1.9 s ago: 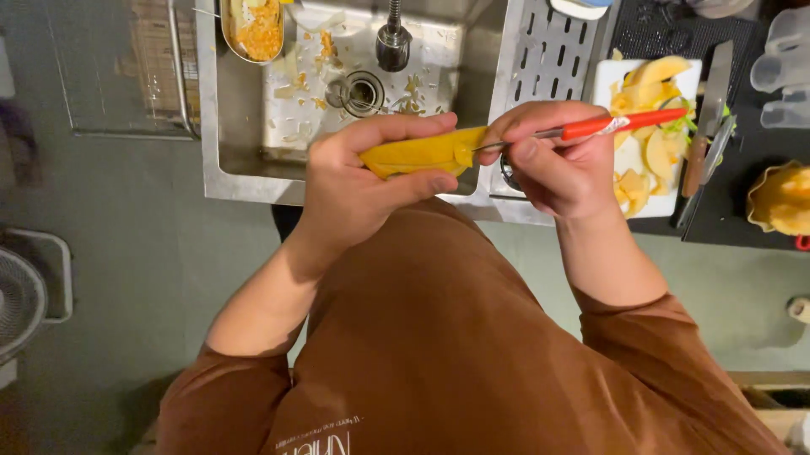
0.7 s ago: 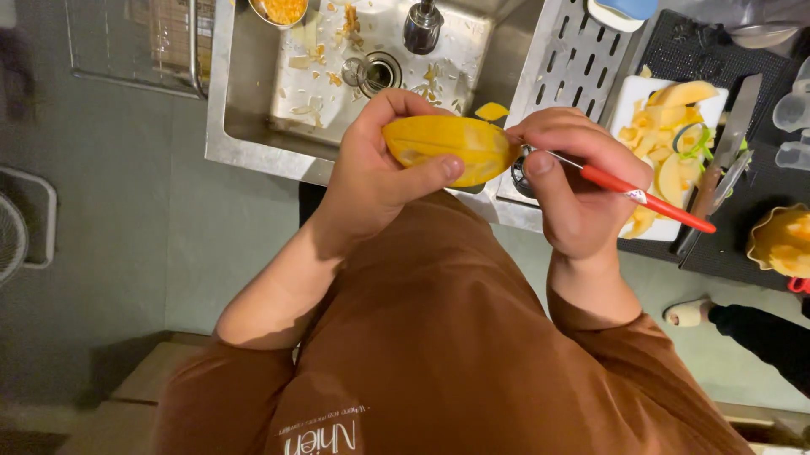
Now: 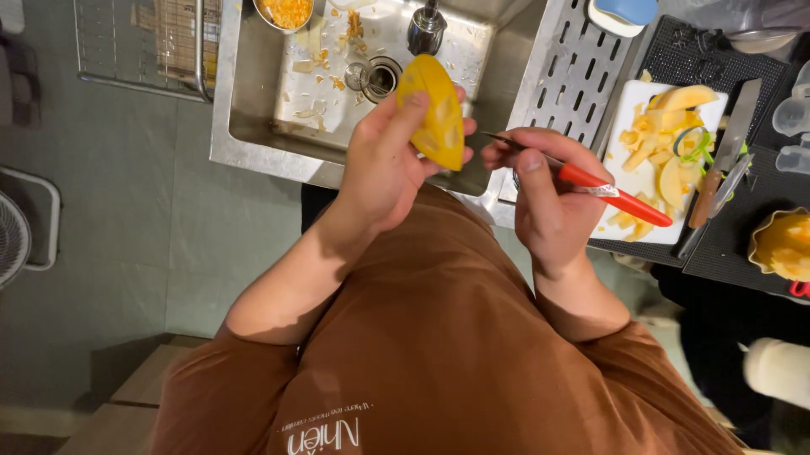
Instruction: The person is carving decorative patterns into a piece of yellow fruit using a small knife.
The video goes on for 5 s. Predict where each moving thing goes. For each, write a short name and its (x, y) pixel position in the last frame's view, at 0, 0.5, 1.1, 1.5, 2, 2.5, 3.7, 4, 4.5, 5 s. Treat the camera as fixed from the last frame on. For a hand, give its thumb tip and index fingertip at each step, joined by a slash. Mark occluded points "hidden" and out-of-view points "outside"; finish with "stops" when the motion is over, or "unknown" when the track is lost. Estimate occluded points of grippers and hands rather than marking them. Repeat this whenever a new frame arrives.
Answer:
yellow fruit wedge: (433, 111) (458, 145) (468, 155) (470, 155) (474, 154) (479, 148) (490, 145) (492, 143) (489, 156) (486, 160)
red-handled carving knife: (577, 178) (590, 209) (597, 215) (596, 220) (590, 223) (579, 230) (582, 239) (584, 238) (657, 212) (633, 192)
left hand: (416, 103)/(443, 83) (449, 108)/(462, 160) (475, 121)/(482, 168) (476, 120)/(483, 166) (480, 122)/(483, 171) (483, 118)/(490, 157) (485, 109)/(486, 158) (481, 106)/(491, 156) (487, 124)/(493, 163) (496, 129)/(490, 178)
right hand: (526, 159)/(520, 138) (505, 183)/(512, 178) (508, 185)/(512, 182) (505, 185)/(509, 185) (508, 188)/(513, 189) (504, 184)/(507, 184) (520, 186)/(525, 188) (521, 186)/(524, 188) (553, 192)/(559, 189) (529, 190)/(533, 182)

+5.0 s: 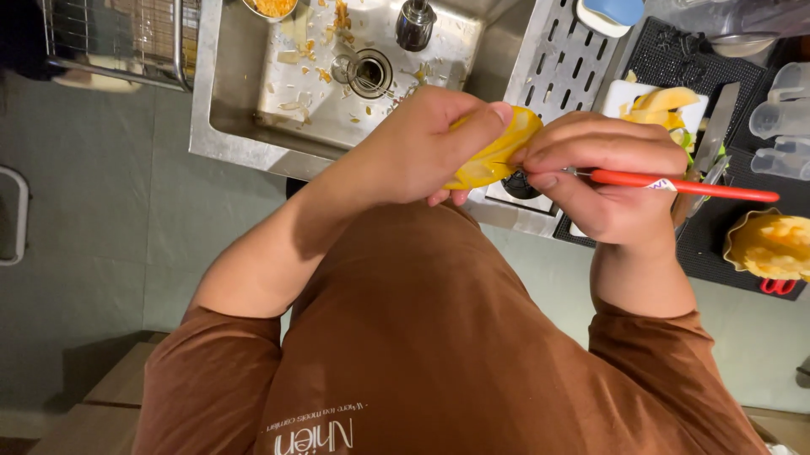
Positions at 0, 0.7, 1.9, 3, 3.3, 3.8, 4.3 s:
yellow fruit wedge: (490, 148) (486, 148) (492, 141) (504, 139) (510, 140) (517, 133) (518, 124)
red-handled carving knife: (635, 181) (627, 184) (618, 191) (621, 205) (619, 213) (612, 209) (602, 196)
left hand: (501, 116)/(493, 167) (499, 118)/(493, 165) (498, 109)/(495, 152) (501, 110)/(516, 136) (506, 108)/(511, 148) (508, 98)/(523, 132) (504, 83)/(517, 123)
right hand: (531, 180)/(536, 171) (525, 181)/(530, 175) (520, 173)/(527, 169) (539, 181)/(545, 178) (543, 183)/(546, 184) (550, 177)/(550, 179) (551, 173)/(555, 164)

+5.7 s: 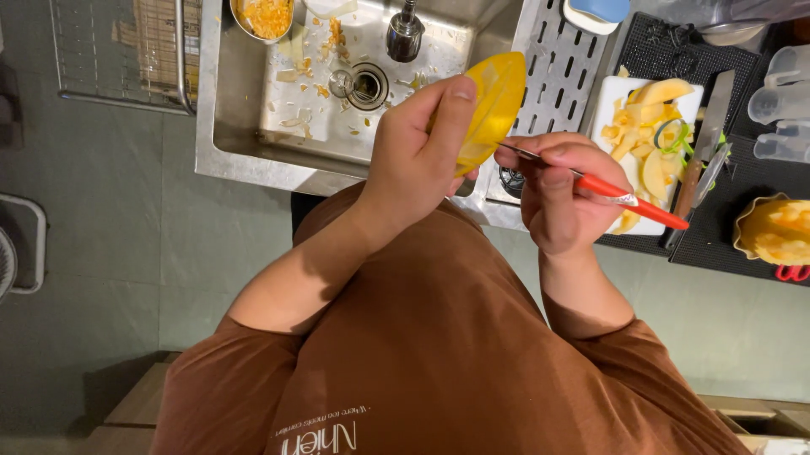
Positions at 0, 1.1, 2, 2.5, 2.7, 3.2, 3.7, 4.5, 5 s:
yellow fruit wedge: (485, 114) (469, 114) (456, 72) (439, 71) (422, 75) (432, 97) (458, 137) (470, 136) (469, 143)
red-handled carving knife: (591, 185) (603, 202) (528, 147) (521, 157) (557, 135) (616, 91) (649, 158) (604, 186) (599, 191)
left hand: (466, 94)/(488, 101) (447, 82)/(472, 125) (456, 126)/(438, 35) (444, 116)/(416, 37) (425, 106)/(411, 46) (415, 121)/(422, 62) (435, 129)/(467, 103) (473, 114)/(493, 122) (467, 117)/(491, 130)
right hand: (557, 171)/(552, 157) (549, 162)/(550, 150) (470, 108)/(504, 66) (459, 122)/(485, 95) (495, 102)/(530, 76) (600, 65)/(557, 56) (567, 166)/(572, 122) (512, 174)/(521, 162) (509, 180)/(516, 172)

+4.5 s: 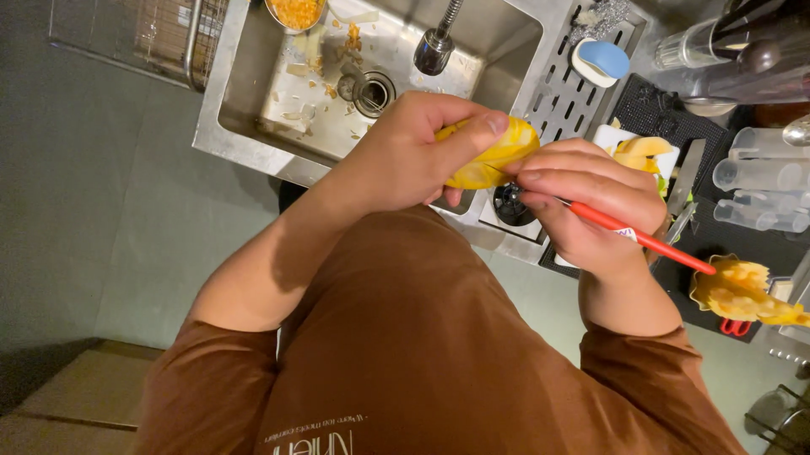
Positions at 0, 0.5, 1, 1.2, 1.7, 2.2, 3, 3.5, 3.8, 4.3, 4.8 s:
yellow fruit wedge: (485, 152) (482, 157) (483, 161) (484, 161) (489, 163) (491, 166) (497, 166) (494, 170) (493, 169) (493, 164) (494, 161)
red-handled carving knife: (599, 217) (594, 221) (597, 225) (597, 225) (597, 237) (596, 242) (596, 252) (600, 253) (597, 245) (592, 250) (587, 256)
left hand: (494, 130)/(506, 143) (488, 132)/(502, 150) (488, 135)/(501, 155) (489, 136)/(503, 157) (500, 141)/(507, 157) (500, 150)/(507, 165) (490, 128)/(487, 183) (499, 157)/(512, 167) (501, 153)/(509, 168) (500, 146)/(507, 165) (501, 142)/(507, 161)
right hand: (515, 194)/(527, 184) (511, 199)/(521, 192) (511, 201)/(522, 196) (513, 199)/(523, 196) (513, 205)/(524, 201) (510, 209)/(526, 203) (510, 215)/(525, 215) (515, 218)/(531, 219) (513, 214)/(529, 211) (518, 208)/(530, 207) (519, 206)/(526, 206)

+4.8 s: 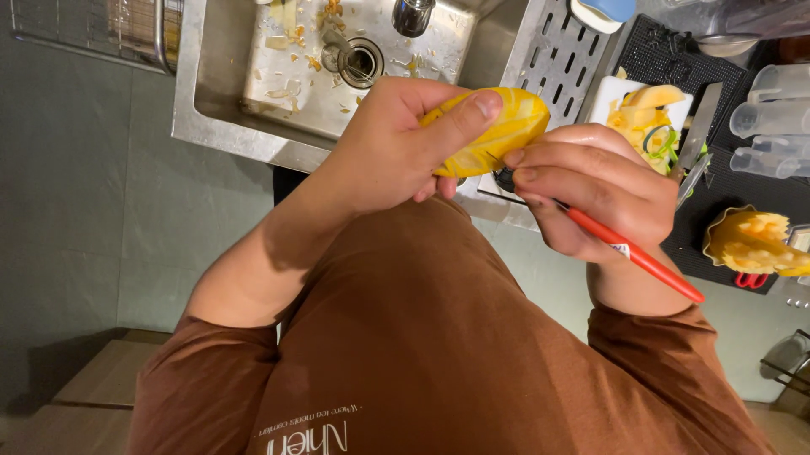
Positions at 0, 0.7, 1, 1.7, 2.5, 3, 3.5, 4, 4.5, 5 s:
yellow fruit wedge: (485, 131) (486, 124) (488, 124) (490, 123) (490, 125) (491, 134) (492, 136) (493, 140) stops
red-handled carving knife: (594, 227) (589, 226) (593, 233) (608, 222) (620, 221) (633, 228) (637, 229) (652, 229) stops
left hand: (489, 111)/(500, 130) (483, 96)/(500, 125) (497, 122)/(488, 146) (496, 114)/(486, 147) (498, 114)/(486, 147) (499, 127)/(493, 153) (500, 128)/(497, 150) (500, 134)/(502, 151) stops
right hand: (516, 178)/(523, 178) (524, 171)/(525, 172) (523, 177)/(525, 176) (531, 176)/(537, 173) (532, 179)/(540, 180) (544, 188)/(544, 193) (542, 193)/(543, 196) (550, 201)/(556, 202) (555, 209)/(556, 206) (555, 201)/(551, 202)

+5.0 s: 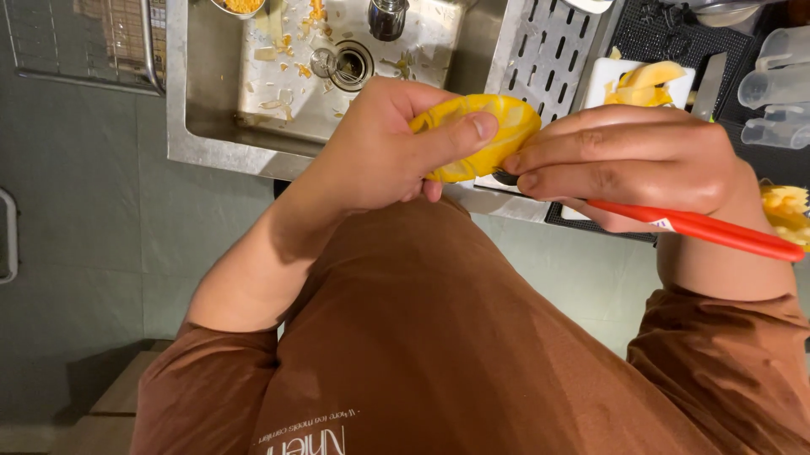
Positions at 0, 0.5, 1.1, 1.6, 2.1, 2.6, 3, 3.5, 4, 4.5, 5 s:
yellow fruit wedge: (476, 136) (477, 134) (474, 129) (477, 131) (455, 75) (491, 113) (487, 134) (504, 140) (499, 137) (502, 132) (499, 130)
red-handled carving knife: (644, 214) (652, 215) (632, 213) (659, 210) (613, 169) (572, 220) (576, 222) (556, 245) (555, 242) (549, 236) (548, 236)
left hand: (479, 129)/(488, 145) (479, 126)/(479, 150) (477, 115)/(475, 144) (479, 121)/(475, 148) (447, 90)/(455, 50) (495, 150)/(487, 75) (503, 169)/(489, 104) (495, 163)/(500, 119) (496, 161)/(509, 115) (501, 163)/(509, 107) (499, 162)/(506, 108)
right hand: (540, 191)/(535, 192) (547, 189)/(543, 188) (537, 176)/(537, 182) (542, 178)/(553, 188) (577, 148)/(565, 131) (536, 184)/(541, 170) (541, 183)/(551, 170) (520, 190)/(538, 186) (521, 187)/(538, 180) (515, 180)/(531, 170) (512, 179)/(524, 171)

